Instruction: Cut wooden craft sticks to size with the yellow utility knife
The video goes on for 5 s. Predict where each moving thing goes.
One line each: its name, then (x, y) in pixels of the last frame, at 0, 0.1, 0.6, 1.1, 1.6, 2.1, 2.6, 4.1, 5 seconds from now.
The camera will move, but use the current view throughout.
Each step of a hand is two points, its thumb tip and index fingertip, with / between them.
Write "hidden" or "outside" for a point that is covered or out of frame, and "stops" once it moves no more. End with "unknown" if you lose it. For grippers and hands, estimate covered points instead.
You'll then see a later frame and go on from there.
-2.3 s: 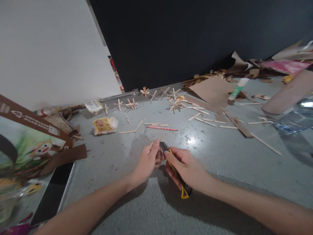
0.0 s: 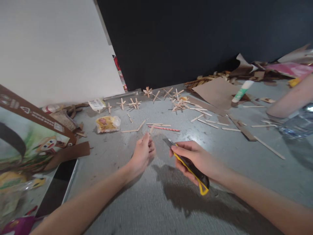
yellow and black utility knife: (189, 166) (185, 155) (178, 146) (180, 147) (180, 146) (179, 149) (179, 149) (186, 160) (183, 151)
short wooden craft stick: (151, 132) (156, 136) (161, 147) (159, 141) (157, 139) (159, 138) (160, 139) (161, 140) (173, 147)
left hand: (154, 129)/(150, 145) (158, 130)/(152, 146) (167, 140)/(156, 154) (168, 142)/(164, 147) (166, 141)/(164, 146) (167, 144)/(163, 140) (166, 144)/(164, 141) (168, 144)/(164, 141) (129, 158)/(130, 163)
right hand: (169, 146)/(171, 157) (172, 141)/(175, 152) (166, 148)/(178, 155) (168, 146)/(177, 153) (168, 145)/(172, 149) (171, 148)/(172, 153) (171, 149)/(171, 154) (168, 145)/(169, 151) (168, 153)/(176, 157)

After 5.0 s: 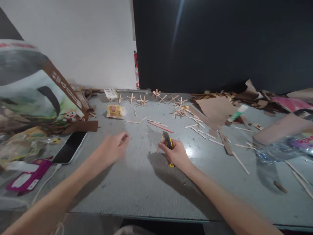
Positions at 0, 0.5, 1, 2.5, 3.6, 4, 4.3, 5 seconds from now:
yellow and black utility knife: (169, 144) (168, 144) (169, 144) (169, 144) (169, 144) (169, 144) (169, 143) (172, 131)
short wooden craft stick: (163, 140) (163, 140) (163, 138) (163, 138) (163, 138) (163, 138) (163, 138) (165, 128)
smartphone with white charging cable: (70, 147) (79, 147) (87, 147) (88, 146) (89, 145) (89, 145) (89, 144) (86, 144)
right hand: (157, 142)/(163, 148) (157, 142)/(164, 147) (158, 142)/(164, 146) (158, 141)/(164, 146) (158, 142)/(164, 147) (159, 142)/(164, 146) (159, 141)/(164, 146) (160, 131)/(167, 135)

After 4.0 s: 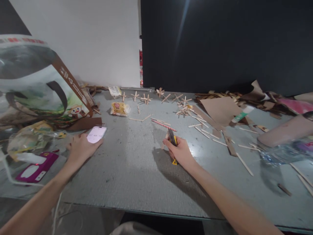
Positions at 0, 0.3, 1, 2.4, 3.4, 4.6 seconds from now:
yellow and black utility knife: (173, 142) (173, 141) (177, 129) (172, 133) (173, 134) (174, 136)
short wooden craft stick: (167, 136) (167, 135) (169, 126) (158, 124) (160, 124) (162, 125)
left hand: (102, 138)/(89, 137) (101, 138)/(93, 138) (169, 140)/(171, 127) (164, 128)/(158, 118) (163, 130)/(162, 124) (163, 132)/(164, 127)
right hand: (162, 139)/(168, 144) (163, 139)/(167, 144) (164, 129)/(171, 133) (164, 129)/(162, 134) (167, 131)/(167, 136) (167, 133)/(168, 138)

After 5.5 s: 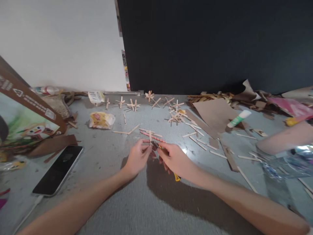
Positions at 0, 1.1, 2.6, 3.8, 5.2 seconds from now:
yellow and black utility knife: (165, 157) (165, 157) (163, 163) stops
left hand: (154, 146)/(151, 145) (152, 140)/(151, 145) (151, 140)/(148, 147) (151, 138)/(144, 149) (150, 137)/(145, 148)

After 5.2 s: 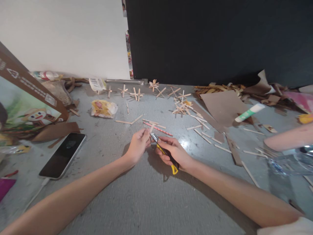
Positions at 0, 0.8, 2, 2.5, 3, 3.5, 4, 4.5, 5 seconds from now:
yellow and black utility knife: (166, 155) (166, 154) (169, 150) (172, 137) (170, 146) (171, 147) (173, 151) stops
left hand: (154, 127)/(148, 138) (153, 127)/(147, 138) (152, 126)/(149, 136) (159, 135)/(154, 134) (158, 135)/(153, 137) (158, 135)/(152, 137) (157, 135)/(153, 138) (155, 135)/(152, 138) (155, 136)/(152, 138)
right hand: (156, 141)/(156, 144) (156, 140)/(155, 143) (159, 138)/(156, 140) (165, 135)/(164, 133) (160, 135)/(163, 143) (160, 136)/(162, 144) (159, 136)/(161, 144) (159, 135)/(158, 142) (158, 136)/(157, 142)

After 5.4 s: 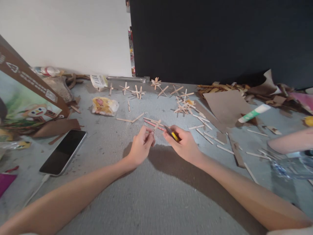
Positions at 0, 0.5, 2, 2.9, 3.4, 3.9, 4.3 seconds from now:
yellow and black utility knife: (175, 136) (173, 139) (172, 146) (175, 137) (174, 135) (173, 138) (172, 142)
short wooden craft stick: (156, 127) (158, 135) (159, 132) stops
left hand: (155, 133)/(152, 136) (157, 135)/(156, 139) (160, 144)/(159, 142) (159, 142)/(159, 141) (159, 144)/(159, 142) (160, 143)/(161, 141) (160, 140)/(160, 138)
right hand: (164, 133)/(165, 137) (164, 135)/(161, 135) (168, 142)/(159, 139) (162, 135)/(162, 139) (160, 136)/(163, 139) (162, 136)/(163, 139) (165, 139)/(158, 133)

